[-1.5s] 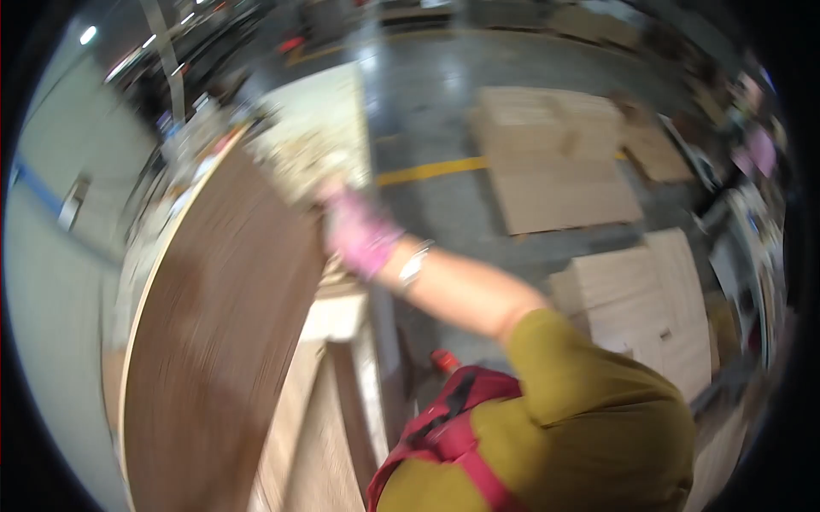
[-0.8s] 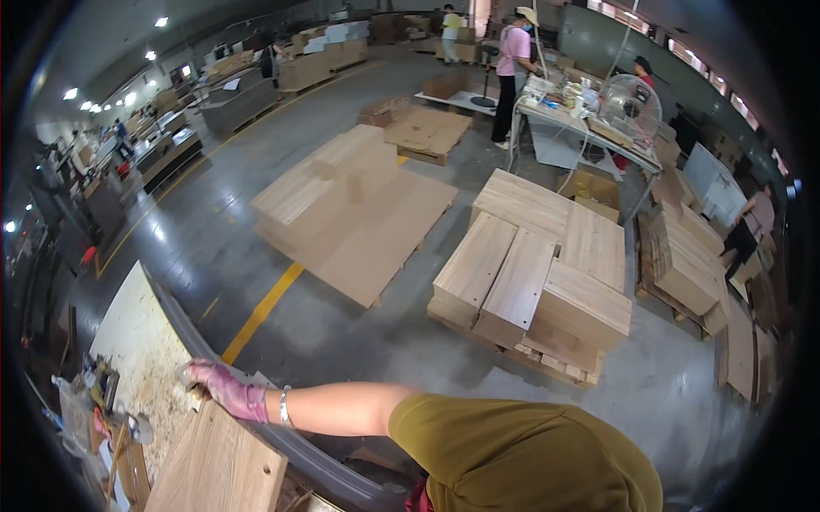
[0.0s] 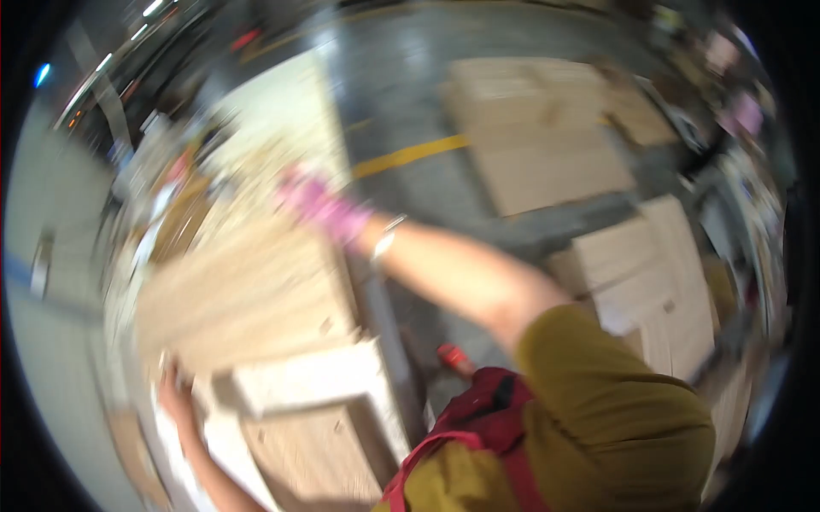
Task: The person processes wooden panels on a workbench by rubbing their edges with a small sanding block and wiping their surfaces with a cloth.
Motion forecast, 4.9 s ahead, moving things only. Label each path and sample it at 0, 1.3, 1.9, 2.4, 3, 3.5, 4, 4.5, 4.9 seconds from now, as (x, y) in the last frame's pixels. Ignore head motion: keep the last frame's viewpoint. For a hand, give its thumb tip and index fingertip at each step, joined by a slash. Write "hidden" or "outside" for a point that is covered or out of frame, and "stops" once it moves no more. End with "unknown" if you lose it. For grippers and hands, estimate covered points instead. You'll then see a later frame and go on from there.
oak wood panel: (243, 297) (210, 304) stops
oak wood panel: (314, 461) (355, 463) (352, 456) (353, 464) (367, 482) (357, 478) (345, 479) (344, 486) (356, 490)
small sanding block: hidden outside outside outside (251, 464) (238, 445) outside outside outside
small white wiping cloth: (164, 365) outside outside outside outside outside outside outside outside
left hand: (185, 376)/(171, 350) outside outside outside outside outside outside stops
right hand: (294, 171)/(292, 171) outside outside outside (258, 463)/(253, 460) (241, 455)/(229, 437) outside outside outside

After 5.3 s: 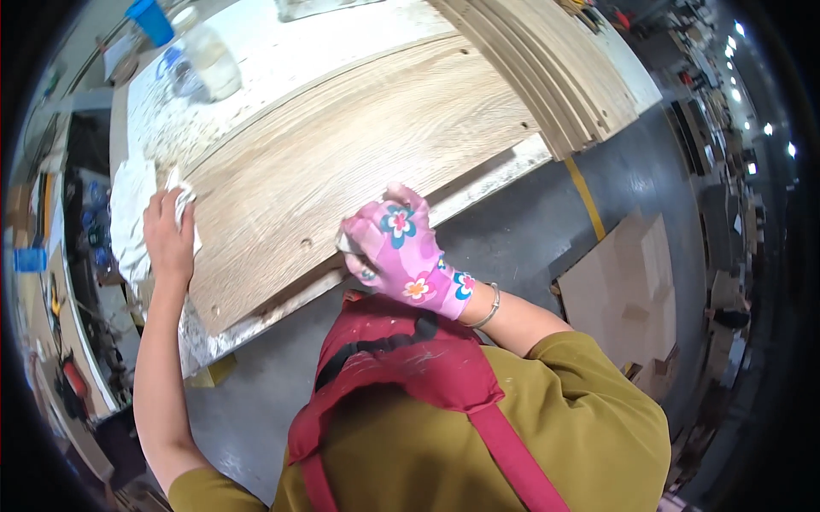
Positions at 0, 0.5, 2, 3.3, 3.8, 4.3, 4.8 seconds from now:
oak wood panel: (352, 173) (356, 162) (350, 157) (350, 157) (341, 174) (304, 141) (334, 179)
small sanding block: (346, 239) (552, 129) (486, 89) (506, 38) (495, 44) (565, 18) (513, 41)
small white wiping cloth: (183, 207) (176, 215) (206, 185) (150, 243) (185, 294) (160, 337) (192, 382)
left hand: (186, 206)/(179, 190) (177, 211)/(172, 198) (186, 188)/(173, 177) (143, 205)/(145, 221) (170, 267)/(176, 269) (120, 306)/(107, 280) (162, 368)/(152, 362)
right hand: (358, 246)/(361, 223) (543, 130)/(557, 118) (494, 91)/(484, 74) (516, 35)/(503, 31) (513, 44)/(494, 36) (578, 33)/(560, 7) (534, 40)/(513, 28)

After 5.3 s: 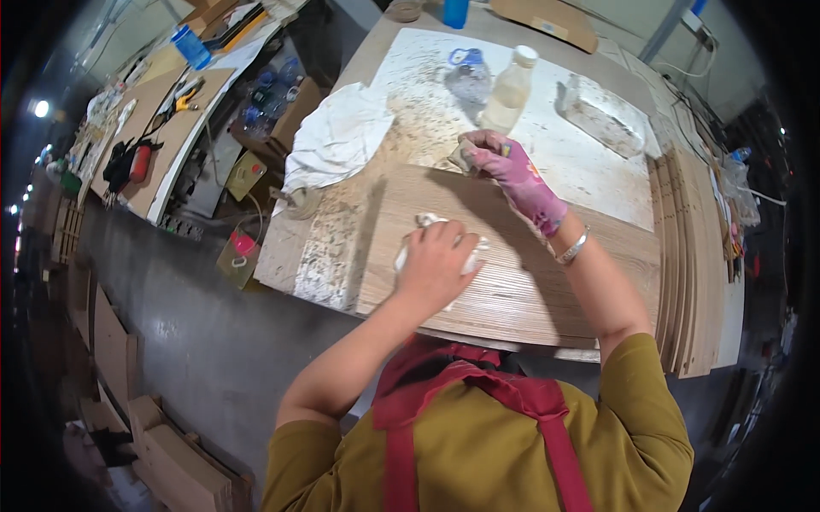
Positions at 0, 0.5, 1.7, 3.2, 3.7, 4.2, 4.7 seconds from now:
oak wood panel: (519, 262) (504, 257) (541, 271) (519, 273) (532, 277) (527, 266) (536, 267)
small sanding block: (463, 156) (416, 158) (664, 235) (545, 343) (586, 346) (654, 351) (646, 297)
small white wiping cloth: (436, 250) (439, 249) (435, 244) (429, 201) (410, 199) (402, 195) (593, 326)
left hand: (475, 266)/(471, 241) (480, 272)/(477, 247) (441, 244)/(439, 228) (428, 206)/(433, 189) (406, 199)/(414, 183) (401, 197)/(406, 182) (599, 348)/(617, 332)
right hand: (468, 146)/(456, 152) (413, 167)/(415, 151) (660, 242)/(662, 239) (538, 349)/(547, 340) (580, 348)/(592, 340) (652, 352)/(663, 350) (651, 300)/(653, 287)

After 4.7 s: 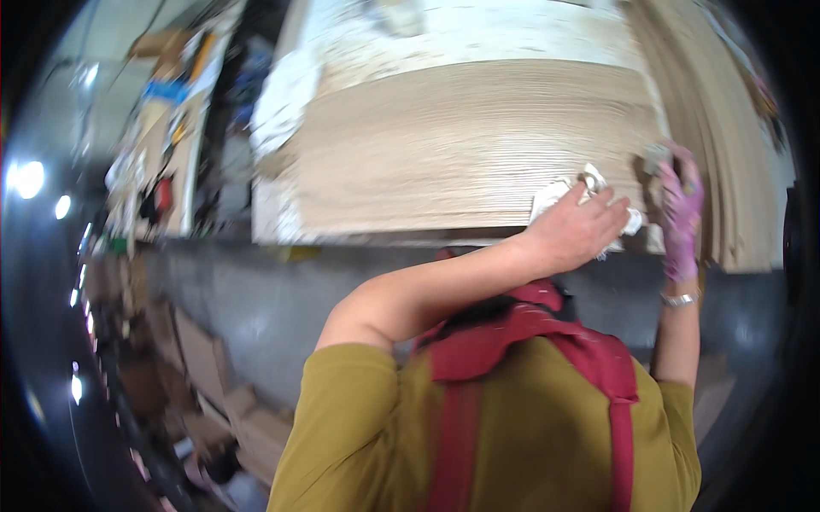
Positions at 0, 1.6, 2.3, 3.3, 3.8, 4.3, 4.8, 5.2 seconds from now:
oak wood panel: (480, 147) (658, 23) (747, 141) (720, 99) stops
small sanding block: (656, 159) hidden hidden (772, 232) (355, 68) (334, 86) (400, 71) (547, 63)
small white wiping cloth: (583, 205) (250, 47) outside (584, 71) (338, 141) (318, 140) (332, 139) (370, 139)
left hand: (600, 234)/(620, 210) (246, 9)/outside outside (551, 50)/(551, 62) (385, 167)/(385, 145) (385, 172)/(393, 156) (384, 171)/(390, 156) (363, 174)/(370, 159)

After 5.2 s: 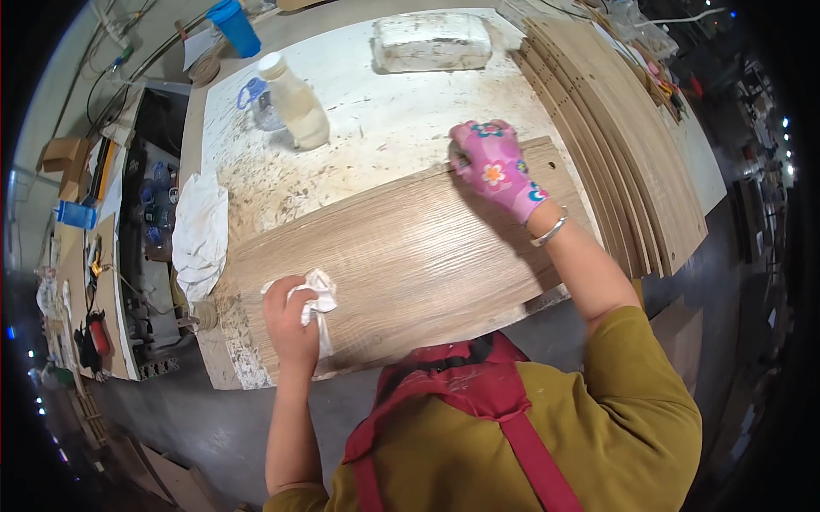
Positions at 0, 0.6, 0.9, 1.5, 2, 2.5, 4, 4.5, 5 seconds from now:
oak wood panel: (410, 262) (424, 250) (402, 257) stops
small sanding block: (457, 154) (543, 114) (347, 175) (200, 308) (198, 305) (194, 293) (197, 289) (187, 290) (182, 267)
small white wiping cloth: (315, 297) (304, 289) (359, 280) (345, 315) stops
left hand: (307, 315)/(311, 301) (304, 308)/(303, 294) (353, 300)/(327, 269) (186, 313)/(186, 319) (169, 328)/(176, 332) (168, 333)/(170, 339) (165, 329)/(167, 336) (171, 328)/(170, 333) (184, 314)/(185, 320)
right hand: (458, 158)/(456, 150) (551, 114)/(543, 106) (347, 155)/(331, 148) (196, 309)/(200, 298) (193, 307)/(190, 289) (192, 290)/(193, 287) (193, 289)/(201, 283) (181, 289)/(187, 281) (181, 258)/(180, 263)

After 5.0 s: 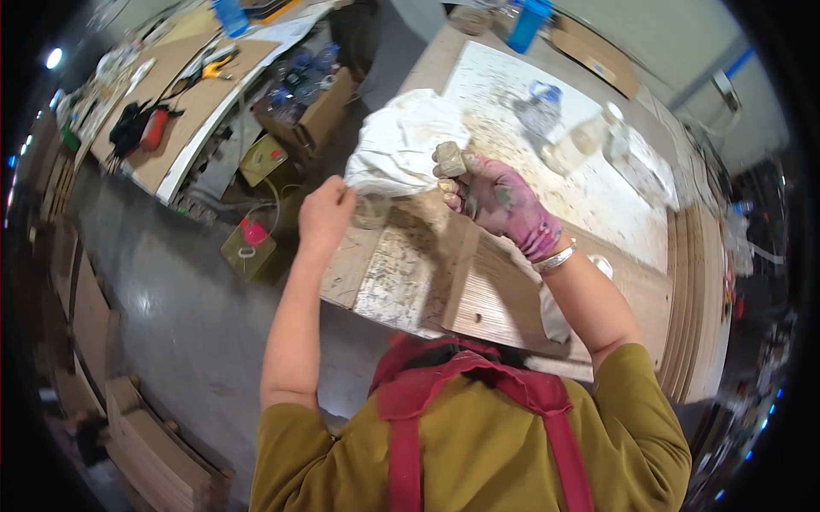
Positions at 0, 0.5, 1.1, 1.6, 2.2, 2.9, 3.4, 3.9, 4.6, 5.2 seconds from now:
small sanding block: (448, 159) (540, 196) (417, 187) (399, 193) (386, 189) (575, 180) (506, 177) (526, 192) (642, 255) (659, 307)
small white wiping cloth: (560, 305) (560, 305) (560, 305) (560, 305) (560, 305) (560, 305) (533, 294) (535, 290) (497, 274) (510, 231)
thin metal spatula blade: (357, 202) (355, 197) (359, 197) (366, 188) (366, 190) (365, 192) (365, 192) (365, 192) hidden hidden
left hand: (351, 190)/(340, 195) (347, 164)/(329, 147) (352, 179)/(341, 183) (361, 180)/(351, 182) (363, 186)/(355, 187) (520, 259)/(522, 238) (528, 316)/(542, 294) (530, 314)/(542, 291) (495, 297)/(510, 278) (510, 244)/(519, 222)
right hand: (467, 154)/(444, 153) (560, 206)/(525, 197) (430, 181)/(424, 183) (409, 187)/(403, 184) (390, 183)/(390, 184) (586, 178)/(576, 171) (500, 181)/(504, 165) (526, 201)/(525, 185) (642, 258)/(642, 256) (662, 314)/(661, 299)

